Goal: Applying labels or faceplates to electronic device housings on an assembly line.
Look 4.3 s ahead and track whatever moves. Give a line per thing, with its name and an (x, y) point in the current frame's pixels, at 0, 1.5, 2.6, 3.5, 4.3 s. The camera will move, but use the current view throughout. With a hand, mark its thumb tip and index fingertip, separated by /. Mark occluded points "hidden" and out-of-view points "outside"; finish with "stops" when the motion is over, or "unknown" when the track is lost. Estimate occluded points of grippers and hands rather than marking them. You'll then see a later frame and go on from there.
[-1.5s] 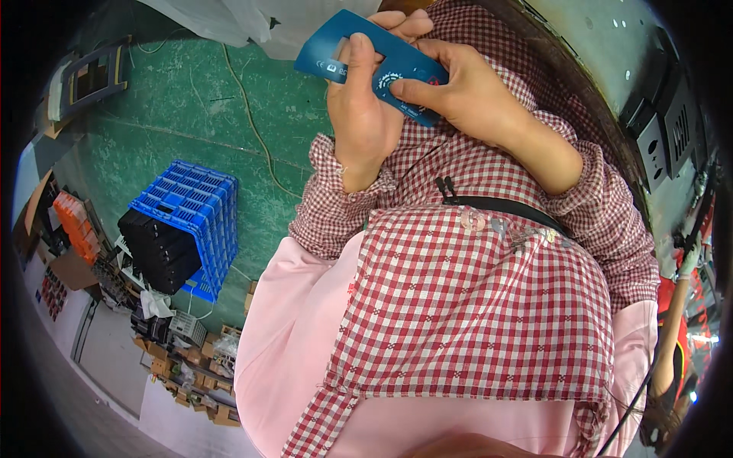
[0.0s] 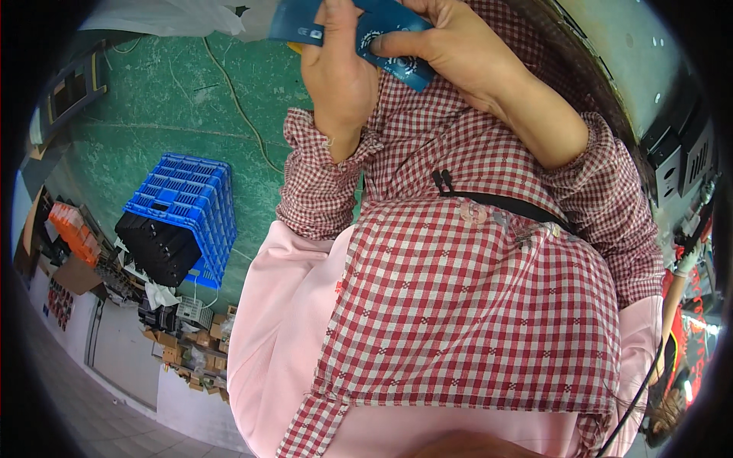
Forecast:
stack of blue faceplate labels: (357, 29) (356, 37) (324, 30) (329, 40) (328, 19)
right hand: (379, 49)/(369, 31) (378, 47)/(355, 18) (390, 61)/(380, 48) (383, 62)/(369, 36) (379, 42)/(364, 28)

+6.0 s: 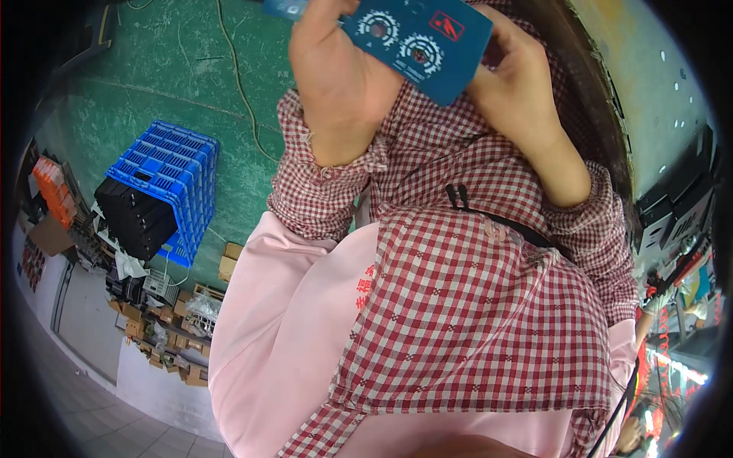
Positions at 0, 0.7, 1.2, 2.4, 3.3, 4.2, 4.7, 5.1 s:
stack of blue faceplate labels: (384, 25) (382, 41) (383, 52) (648, 27) hidden hidden hidden hidden
blue faceplate label: hidden hidden hidden hidden (373, 40) (369, 43) (404, 53) hidden
right hand: (446, 38)/(444, 33) (399, 68)/(385, 10) (397, 82)/(396, 43) unknown

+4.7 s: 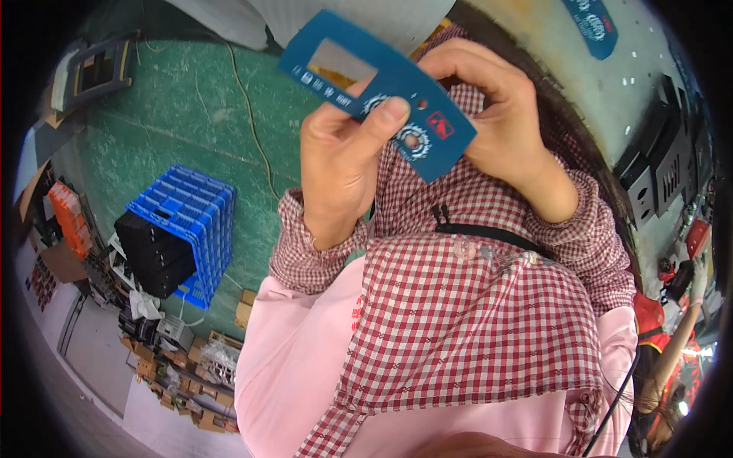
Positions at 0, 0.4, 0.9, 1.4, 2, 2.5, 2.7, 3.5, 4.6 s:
blue faceplate label: (378, 94) outside outside outside hidden hidden hidden hidden hidden
blue faceplate label: hidden outside outside (411, 74) (377, 97) (375, 87) (382, 94) outside outside
blue faceplate label: hidden hidden hidden hidden hidden hidden hidden outside (456, 17)
left hand: (394, 105)/(401, 83) outside unknown
right hand: (418, 97)/(409, 77) (483, 93)/(484, 58) (575, 12)/outside (458, 106)/(453, 74) (434, 96)/(424, 73) (473, 81)/(436, 60) (448, 118)/(429, 85) (576, 31)/(586, 20) (518, 99)/outside

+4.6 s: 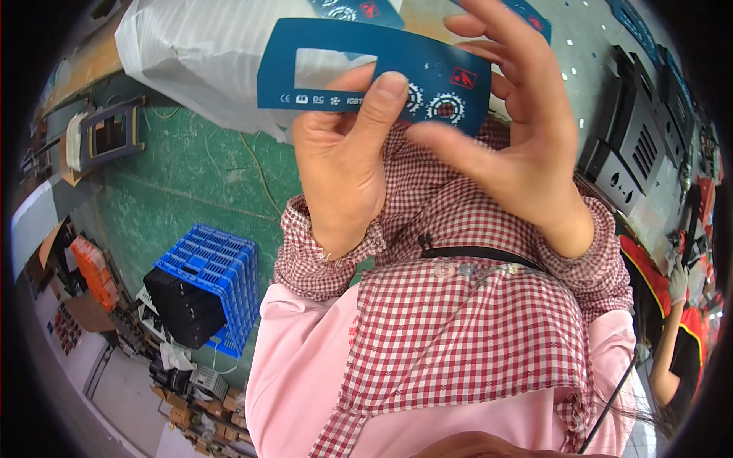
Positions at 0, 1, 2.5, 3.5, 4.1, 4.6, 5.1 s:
blue faceplate label: (376, 74) (349, 131) outside stops
blue faceplate label: hidden (508, 38) (514, 39) (340, 98) (357, 143) (315, 122) (365, 107)
left hand: (388, 93)/(393, 64) (372, 133)/(365, 107) (376, 66)/(348, 21) (383, 110)/(383, 81) (391, 137)/(395, 124) (316, 112)/(330, 100) (347, 95)/(378, 92)
right hand: (423, 133)/(432, 17) (403, 131)/(391, 113) (507, 42)/outside (405, 108)/(402, 89) (408, 123)/(400, 116) (387, 119)/(351, 97) (390, 123)/(379, 102)

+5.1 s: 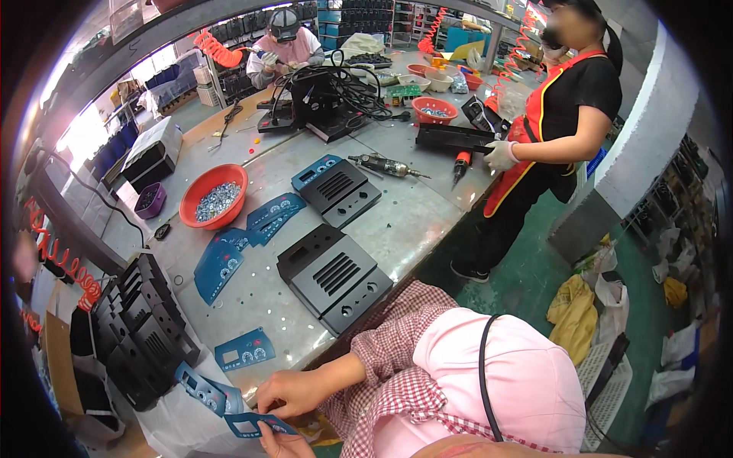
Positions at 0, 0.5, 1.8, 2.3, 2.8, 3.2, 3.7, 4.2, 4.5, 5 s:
stack of blue faceplate labels: (244, 349) (244, 349) (249, 336) (253, 330) (242, 362) (252, 398) (272, 412) (273, 423) (288, 435) (293, 438)
blue faceplate label: (261, 425) (266, 423) (202, 372) (207, 382) (207, 382) (207, 382) (207, 382) hidden hidden hidden
left hand: (259, 425)/(268, 413) (275, 420)/(267, 406) (243, 370)/(215, 364) (237, 354)/(201, 353) (225, 352)/(206, 344) (226, 394)/(228, 368) (241, 409)/(241, 388) (248, 421)/(244, 396) (278, 423)/(280, 401) (287, 426)/(287, 405)
right hand: (273, 421)/(266, 418) (290, 408)/(279, 405) (268, 336)/(258, 312) (275, 312)/(257, 308) (262, 355)/(251, 348) (265, 398)/(260, 391) (288, 388)/(286, 394) (290, 408)/(286, 409) (301, 421)/(301, 424) (304, 424)/(297, 422)

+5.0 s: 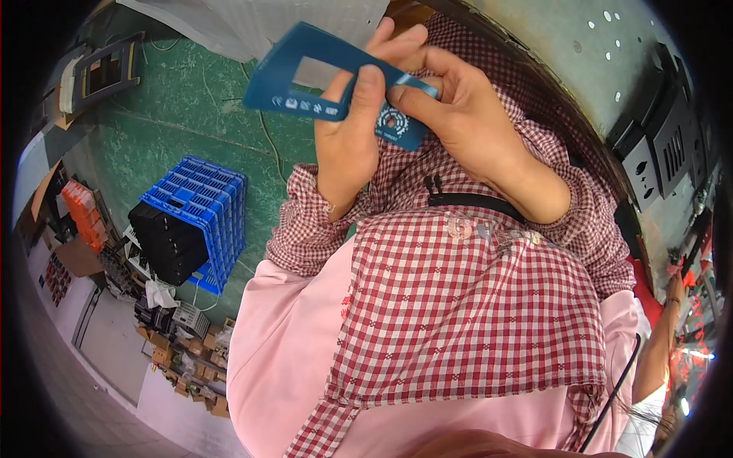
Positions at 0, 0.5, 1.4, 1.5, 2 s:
stack of blue faceplate labels: (344, 86) (408, 41) outside stops
blue faceplate label: hidden outside (359, 30) (352, 51) (347, 42)
left hand: (375, 68)/(419, 47) outside (399, 47)/(401, 26) (389, 72)/(388, 49) (362, 59)/(377, 41)
right hand: (390, 91)/(380, 73) outside (435, 47)/(428, 20) (413, 64)/(401, 42) (404, 54)/(396, 46)

